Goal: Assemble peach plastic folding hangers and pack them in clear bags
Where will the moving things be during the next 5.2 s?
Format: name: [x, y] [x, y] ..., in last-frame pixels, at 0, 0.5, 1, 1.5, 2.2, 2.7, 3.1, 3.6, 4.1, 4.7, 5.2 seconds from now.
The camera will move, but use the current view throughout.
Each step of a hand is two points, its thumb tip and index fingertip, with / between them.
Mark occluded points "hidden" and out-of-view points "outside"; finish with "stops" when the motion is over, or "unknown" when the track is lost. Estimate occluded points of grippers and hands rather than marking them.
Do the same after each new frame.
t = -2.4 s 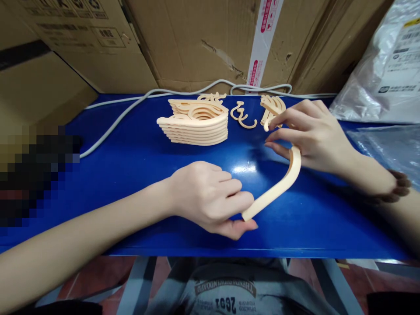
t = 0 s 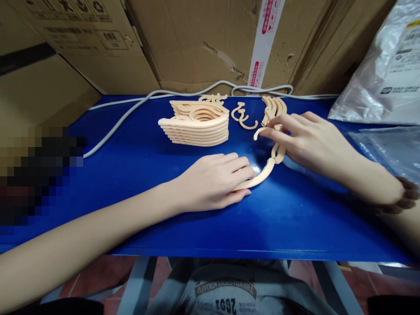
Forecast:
peach folding hanger: [266, 166] [268, 168] [264, 180] [253, 190] [239, 177] [239, 180] [243, 179] stops
peach hanger end piece: [219, 97] [219, 97] [219, 97] [219, 97] [219, 97] [219, 97] [219, 97] [219, 98] [220, 99] [221, 94] [225, 78]
left hand: [251, 189]/[248, 179] [245, 171]/[249, 173] [248, 173]/[247, 170] [246, 178]/[244, 171] [235, 160]/[242, 160] [239, 167]/[242, 167] [239, 162]/[239, 164] [237, 159]/[243, 163] stops
right hand: [278, 138]/[262, 135] [266, 155]/[254, 151] [259, 168]/[261, 164] [254, 176]/[254, 168] [249, 199]/[259, 182] [248, 202]/[252, 179] [253, 160]/[258, 151] [228, 94]/[227, 95] [225, 92]/[226, 96] [228, 85]/[230, 88] [243, 60]/[238, 61]

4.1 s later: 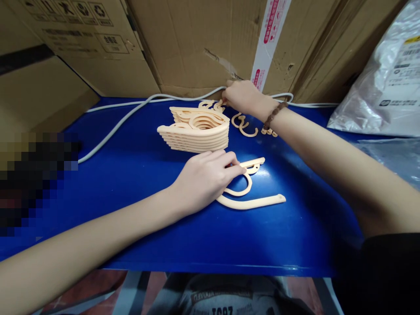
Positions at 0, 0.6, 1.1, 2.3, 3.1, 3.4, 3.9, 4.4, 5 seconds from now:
peach folding hanger: [241, 187] [240, 187] [240, 187] [246, 189] [250, 175] stops
peach hanger end piece: [220, 105] [222, 101] [226, 86] [294, 149] [281, 173] [279, 174] [280, 173] [279, 173] [286, 177]
left hand: [236, 170]/[241, 171] [237, 170]/[242, 173] [237, 171]/[242, 173] [259, 210]/[257, 190] [253, 188]/[251, 187] [253, 186]/[251, 186] [253, 187]/[260, 179] [253, 188]/[259, 179] [253, 187]/[259, 182]
right hand: [225, 99]/[226, 102] [228, 93]/[230, 94] [244, 69]/[238, 69] [283, 153]/[276, 151] [269, 182]/[268, 179] [266, 185]/[273, 185] [267, 183]/[272, 187] [267, 182]/[269, 182] [269, 185]/[264, 177]

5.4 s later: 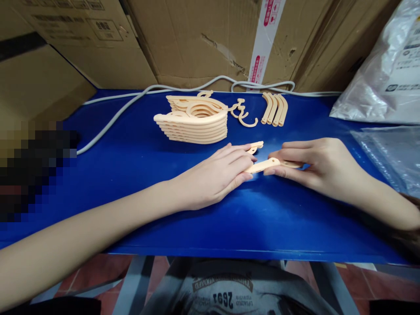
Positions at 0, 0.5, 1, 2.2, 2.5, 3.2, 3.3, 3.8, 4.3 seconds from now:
peach folding hanger: [253, 164] [253, 167] [247, 188] [244, 180] [248, 173] [259, 177] [261, 173] [259, 172] [263, 157]
peach hanger end piece: [287, 163] [290, 169] [296, 200] [267, 161] [262, 155] [260, 149] [254, 149] hidden hidden
left hand: [253, 176]/[257, 172] [251, 179]/[253, 176] [243, 171]/[255, 165] [242, 165]/[250, 158] [226, 161]/[255, 163] [237, 167]/[255, 155] [241, 174]/[255, 152] [256, 199]/[254, 143] [247, 173]/[258, 136]
right hand: [269, 171]/[267, 167] [269, 177]/[277, 175] [283, 243]/[298, 204] [268, 191]/[256, 193] [273, 162]/[265, 163] [268, 165]/[263, 156] [262, 179]/[259, 160] [264, 183]/[255, 164] [282, 137]/[289, 154]

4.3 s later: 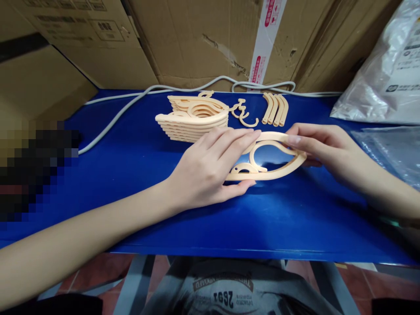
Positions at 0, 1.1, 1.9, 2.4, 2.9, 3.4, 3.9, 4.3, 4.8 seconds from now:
peach folding hanger: [264, 157] [169, 39] [196, 100] [196, 105] stops
peach hanger hook: [245, 120] [245, 120] [245, 120] [245, 120] [248, 122] [264, 125] [261, 123] [262, 152] [249, 173]
small peach hanger parts: [206, 94] [206, 94] hidden hidden hidden [248, 105] stops
left hand: [248, 173]/[259, 137] [164, 98]/[146, 14] [178, 119]/[184, 74] [180, 124]/[189, 79] [178, 129]/[188, 71] [140, 38]/[168, 22] [248, 188]/[260, 184] [248, 176]/[252, 172] [252, 189]/[252, 173]
right hand: [283, 137]/[290, 154] [264, 176]/[255, 153] [262, 178]/[253, 159] [238, 102]/[230, 104] [216, 110]/[212, 109] [260, 115]/[249, 113] [265, 140]/[262, 133] [259, 177]/[261, 178] [286, 125]/[281, 121]

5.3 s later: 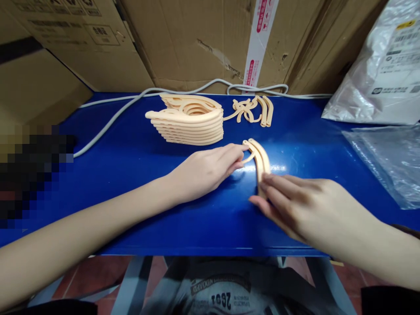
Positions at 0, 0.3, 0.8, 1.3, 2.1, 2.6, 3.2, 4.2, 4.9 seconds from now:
peach hanger hook: [248, 157] [244, 152] [249, 147] [256, 159] [270, 133] [271, 123] [265, 128] [259, 128] [272, 124]
peach curved hanger arm: [258, 162] [240, 171] [236, 174] [232, 182] [237, 175] [239, 171] [242, 166] [228, 167] [233, 163]
peach curved hanger arm: [265, 162] [246, 172] [244, 175] [240, 181] [247, 174] [246, 172] [256, 176] [271, 184] [271, 184]
left hand: [242, 164]/[241, 162] [242, 162]/[242, 160] [245, 171]/[238, 170] [240, 172]/[249, 169] [235, 162]/[256, 160] [244, 174]/[244, 168] [243, 181]/[254, 169] [238, 171]/[224, 163] [229, 166]/[228, 165]
right hand: [257, 200]/[267, 197] [252, 198]/[246, 196] [258, 152]/[254, 146] [262, 152]/[246, 143] [266, 137]/[264, 137] [261, 139]/[265, 140] [255, 149]/[260, 152] [256, 144]/[260, 149] [257, 141]/[261, 144]

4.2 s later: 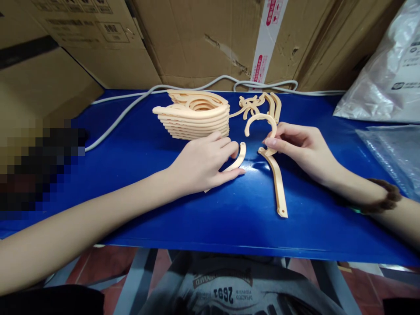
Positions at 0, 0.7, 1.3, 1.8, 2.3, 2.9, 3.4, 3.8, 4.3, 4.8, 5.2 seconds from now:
peach hanger hook: [266, 125] [280, 121] [282, 127] [277, 123] [282, 126] [277, 128] [279, 126] [278, 125] [275, 126] stops
peach curved hanger arm: [233, 164] [239, 161] [237, 159] [238, 156] [242, 160] [235, 159] stops
left hand: [243, 169]/[230, 161] [234, 164]/[233, 163] [241, 162]/[239, 156] [241, 160]/[247, 152] [244, 164]/[248, 154] [245, 166]/[248, 157] [244, 164]/[249, 155] [246, 165]/[248, 155] stops
right hand: [263, 142]/[267, 147] [264, 139]/[268, 142] [265, 142]/[261, 144] [268, 137]/[269, 117] [271, 140]/[279, 129] [268, 149]/[273, 128] [269, 145]/[275, 120] [269, 146]/[274, 120] [266, 147]/[267, 121] [268, 145]/[265, 119] [266, 146]/[263, 117]

